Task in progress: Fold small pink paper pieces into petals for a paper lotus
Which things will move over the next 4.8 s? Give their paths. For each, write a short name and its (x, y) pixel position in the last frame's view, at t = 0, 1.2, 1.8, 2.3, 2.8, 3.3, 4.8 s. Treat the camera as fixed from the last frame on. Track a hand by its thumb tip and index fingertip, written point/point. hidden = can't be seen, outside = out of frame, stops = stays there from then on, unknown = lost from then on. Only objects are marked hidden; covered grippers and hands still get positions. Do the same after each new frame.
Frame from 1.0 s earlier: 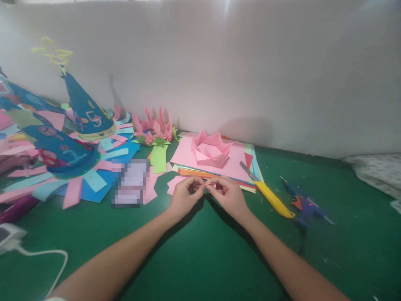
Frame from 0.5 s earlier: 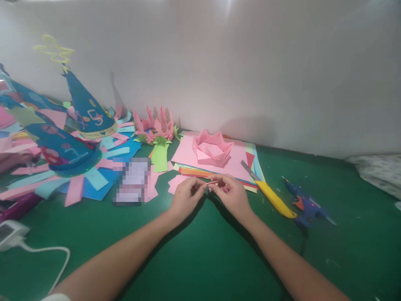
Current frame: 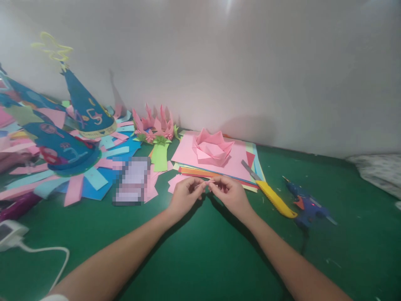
left hand: (206, 183)/(204, 188) (213, 198)/(215, 191) (208, 186)/(207, 189) (212, 180)/(209, 176) (212, 181)/(209, 182) (214, 180)/(211, 180) (211, 181)/(210, 184)
right hand: (210, 184)/(208, 185) (220, 178)/(220, 181) (220, 178)/(219, 180) (222, 176)/(220, 175) (216, 178)/(214, 180) (216, 179)/(216, 182) (218, 179)/(218, 183)

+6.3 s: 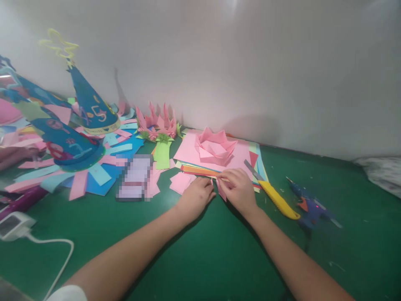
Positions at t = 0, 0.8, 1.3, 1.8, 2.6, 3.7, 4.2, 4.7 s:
small pink paper piece: (180, 183) (180, 183) (180, 183) (180, 183) (180, 183) (185, 183) (187, 186) (202, 204)
left hand: (214, 192)/(214, 193) (212, 194)/(215, 188) (212, 194)/(216, 188) (210, 192)/(213, 190) (212, 192)/(214, 183) (186, 189)/(186, 179) (187, 187)/(191, 187) (204, 200)/(202, 196)
right hand: (220, 178)/(216, 179) (216, 184)/(213, 184) (215, 184)/(211, 182) (216, 181)/(215, 176) (214, 182)/(214, 185) (207, 222)/(197, 217) (210, 214)/(201, 208) (212, 209)/(211, 210)

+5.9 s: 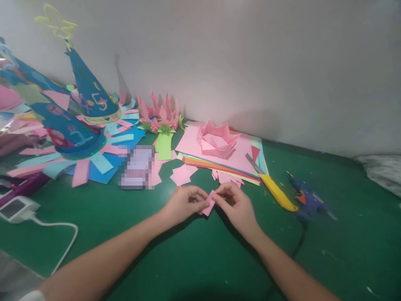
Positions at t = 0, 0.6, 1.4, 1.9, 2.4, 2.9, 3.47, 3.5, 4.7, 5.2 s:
small pink paper piece: (209, 203) (209, 203) (211, 196) (210, 197) (210, 193) (208, 194) (201, 194) (201, 194) (202, 195) (205, 197)
left hand: (211, 204)/(207, 202) (211, 202)/(205, 199) (211, 197)/(211, 195) (210, 196)/(214, 191) (208, 196)/(213, 188) (205, 196)/(212, 188) (199, 195)/(208, 194) (199, 195)/(208, 194) (198, 197)/(208, 192) (210, 202)/(210, 184)
right hand: (214, 195)/(218, 196) (215, 194)/(219, 195) (211, 195)/(216, 208) (210, 196)/(218, 211) (209, 199)/(215, 212) (208, 199)/(214, 214) (208, 203)/(200, 201) (208, 203)/(200, 202) (207, 216)/(200, 219) (211, 200)/(205, 194)

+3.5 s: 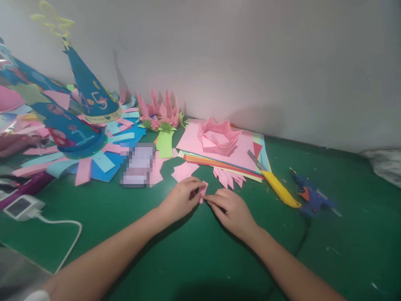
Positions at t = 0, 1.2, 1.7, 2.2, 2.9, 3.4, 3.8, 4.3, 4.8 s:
left hand: (201, 193)/(209, 191) (199, 194)/(210, 189) (212, 199)/(212, 181) (210, 191)/(211, 193) (211, 195)/(213, 194) (210, 193)/(206, 201) (210, 189)/(203, 194) (202, 193)/(207, 197) (200, 194)/(203, 196)
right hand: (210, 200)/(202, 199) (209, 214)/(202, 216) (213, 197)/(206, 192) (221, 190)/(218, 191) (216, 196)/(209, 190) (215, 197)/(209, 193) (216, 196)/(210, 198) (209, 203)/(205, 202) (208, 202)/(207, 205)

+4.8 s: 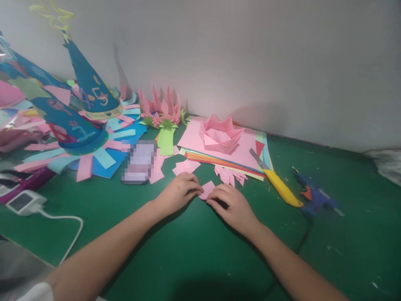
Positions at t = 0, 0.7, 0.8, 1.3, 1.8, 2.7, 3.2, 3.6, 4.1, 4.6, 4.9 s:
small pink paper piece: (207, 191) (207, 190) (207, 190) (208, 190) (208, 190) (208, 190) (208, 190) (208, 190) (207, 193) (211, 201) (212, 202)
left hand: (201, 192)/(204, 194) (201, 193)/(204, 194) (202, 193)/(205, 195) (203, 194)/(203, 195) (202, 194)/(203, 194) (203, 195)/(203, 194) (204, 196)/(203, 193) (203, 195)/(202, 194) (205, 195)/(206, 198) (200, 199)/(207, 201) (202, 200)/(209, 204)
right hand: (209, 200)/(208, 202) (208, 194)/(211, 201) (208, 194)/(211, 200) (207, 195)/(211, 200) (210, 203)/(203, 199) (209, 202)/(204, 202) (211, 201)/(206, 201) (213, 205)/(205, 204) (211, 198)/(203, 183) (216, 198)/(210, 188) (216, 194)/(209, 183)

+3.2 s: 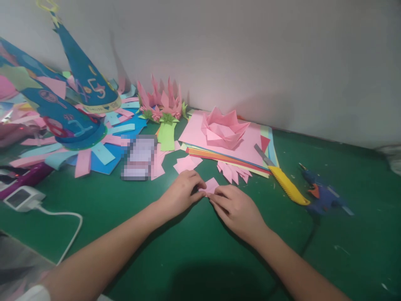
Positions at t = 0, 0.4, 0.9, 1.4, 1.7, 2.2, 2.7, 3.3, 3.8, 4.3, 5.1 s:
small pink paper piece: (211, 186) (211, 187) (210, 190) (213, 199) (214, 200) stops
left hand: (206, 193)/(205, 190) (205, 192)/(204, 191) (207, 192)/(209, 195) (203, 196)/(210, 199) (205, 197)/(211, 202) (204, 198)/(214, 201) (202, 197)/(213, 201) (203, 196)/(210, 201) stops
right hand: (214, 199)/(208, 198) (216, 203)/(207, 201) (214, 195)/(206, 180) (219, 195)/(213, 184) (219, 191)/(212, 179) (219, 190)/(212, 190) (217, 194)/(211, 195) (217, 194)/(211, 196) (221, 196)/(213, 200) (225, 193)/(219, 198) (217, 196)/(217, 196)

